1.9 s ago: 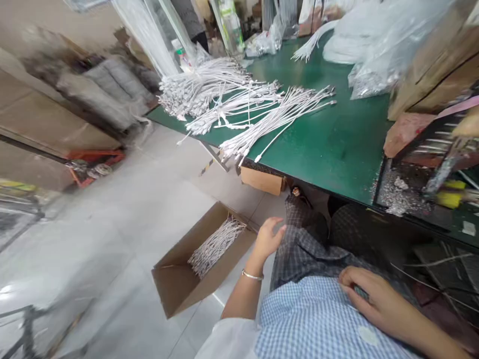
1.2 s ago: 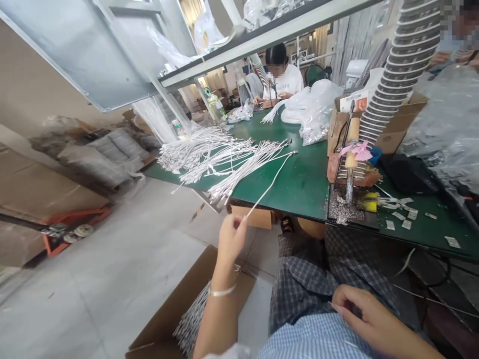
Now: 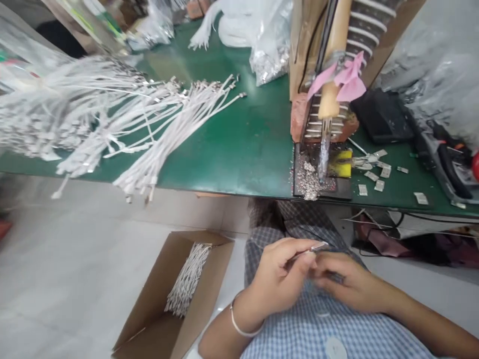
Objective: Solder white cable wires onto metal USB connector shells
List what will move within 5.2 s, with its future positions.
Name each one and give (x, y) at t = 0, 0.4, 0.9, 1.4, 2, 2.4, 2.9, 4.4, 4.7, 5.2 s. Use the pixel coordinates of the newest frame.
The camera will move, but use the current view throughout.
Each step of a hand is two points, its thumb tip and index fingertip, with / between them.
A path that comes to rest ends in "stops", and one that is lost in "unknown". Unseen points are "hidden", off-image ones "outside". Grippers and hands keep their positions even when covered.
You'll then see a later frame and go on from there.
white USB cable: (296, 256) (280, 255) (280, 235) (277, 237) (275, 238) (289, 215) (292, 204) (292, 218) (266, 226) (265, 228)
thin solder wire: (369, 238) (369, 238) (369, 238) (369, 238) (352, 246) (329, 220) (327, 208) (338, 227) (329, 237) (335, 233)
left hand: (314, 257)/(322, 251) (330, 255)/(333, 256) (330, 248)/(331, 255) (327, 241)/(330, 246) (320, 234)/(319, 243) (314, 203)/(311, 214) (313, 191)/(312, 200) (315, 211)/(316, 218) (316, 222)/(323, 225) (322, 223)/(325, 226)

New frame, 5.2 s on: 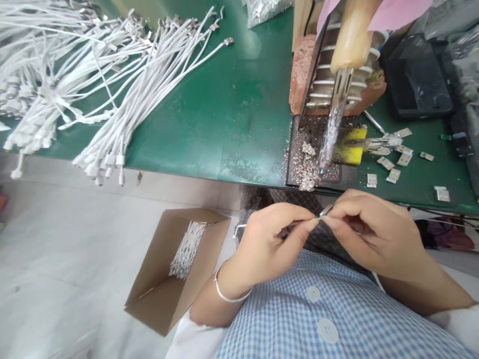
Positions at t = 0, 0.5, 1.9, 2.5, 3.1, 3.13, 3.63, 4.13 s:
white USB cable: (247, 226) (278, 210) (281, 195) (280, 199) (279, 214) (279, 215) (258, 237) (159, 246)
thin solder wire: (326, 218) (327, 204) (324, 186) (320, 193) (332, 216) (331, 217) (320, 246) (330, 226)
left hand: (315, 224)/(318, 227) (313, 206)/(307, 215) (315, 186)/(311, 196) (312, 192)/(310, 202) (315, 211)/(309, 218) (314, 212)/(309, 220) (284, 232)/(280, 236) (164, 240)/(164, 242)
right hand: (328, 216)/(334, 226) (331, 207)/(337, 213) (328, 189)/(339, 201) (326, 194)/(331, 206) (332, 220)/(343, 231) (333, 221)/(345, 233) (326, 244)/(335, 257) (306, 252)/(314, 256)

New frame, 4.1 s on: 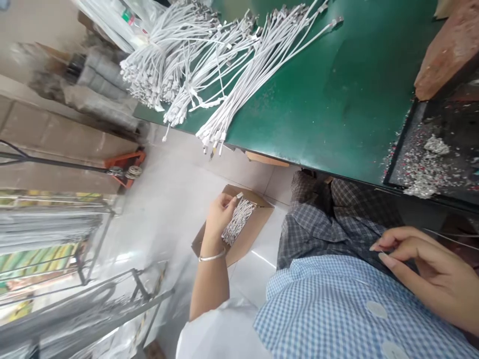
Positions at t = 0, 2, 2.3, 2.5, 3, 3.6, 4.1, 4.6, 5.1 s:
white USB cable: hidden (268, 68) (293, 149) (305, 174) (308, 251) (366, 227) (385, 194) (397, 184) (400, 183)
thin solder wire: (445, 236) hidden hidden outside outside (461, 246) (473, 191) outside outside
left hand: (234, 201)/(234, 203) (226, 115)/(229, 127) (255, 208)/(257, 214) (272, 235)/(272, 240) (299, 223)/(306, 214) (408, 226)/(391, 234) (429, 195)/(417, 203) (442, 185)/(431, 195) (437, 184)/(437, 195)

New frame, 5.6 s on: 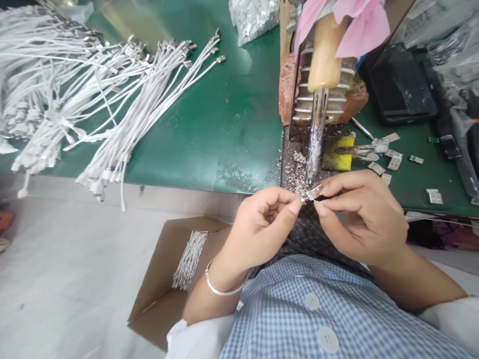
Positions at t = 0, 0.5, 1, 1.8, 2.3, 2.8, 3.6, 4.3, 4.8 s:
white USB cable: (281, 208) (282, 210) (283, 212) (268, 236) (272, 241) (271, 252) (275, 255) (276, 255) (278, 250)
red-handled scissors: hidden hidden hidden outside hidden hidden (311, 258) stops
left hand: (299, 203)/(301, 212) (299, 206)/(300, 217) (300, 207)/(302, 217) (286, 232)/(281, 242) (281, 236)/(281, 240) (280, 245)/(284, 243) (282, 247)/(288, 245) stops
right hand: (320, 205)/(326, 212) (320, 204)/(326, 211) (321, 202)/(326, 209) outside unknown

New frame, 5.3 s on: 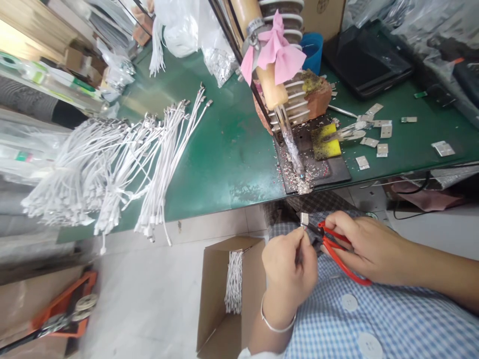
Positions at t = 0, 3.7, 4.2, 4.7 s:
white USB cable: hidden (127, 180) (216, 215) (257, 257)
left hand: (300, 241)/(307, 237) (118, 202)/(119, 206) (209, 289)/(216, 287) (282, 332)/(279, 323)

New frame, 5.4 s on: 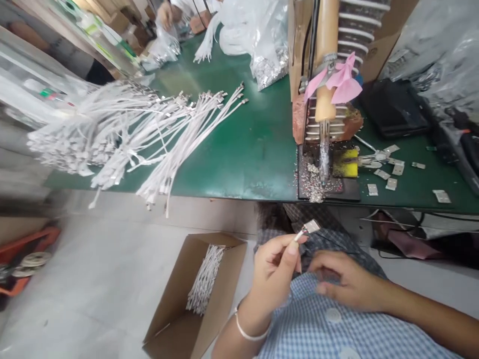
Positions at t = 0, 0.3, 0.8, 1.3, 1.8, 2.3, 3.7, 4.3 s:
white USB cable: (292, 244) (318, 246) (317, 242) (317, 240) (310, 236) (309, 239) (312, 240) (310, 243)
left hand: (297, 245)/(309, 242) (322, 250)/(334, 247) (331, 243)/(332, 249) (326, 241)/(329, 245) (326, 236)/(325, 243) (331, 238)/(329, 242) (332, 237)/(335, 244) (334, 241)/(336, 248)
right hand: (318, 292)/(311, 280) (362, 240)/(352, 226) (346, 237)/(343, 236) (338, 233)/(335, 234) (343, 228)/(337, 223) (342, 233)/(336, 231) (345, 228)/(344, 233) (341, 227)/(340, 231)

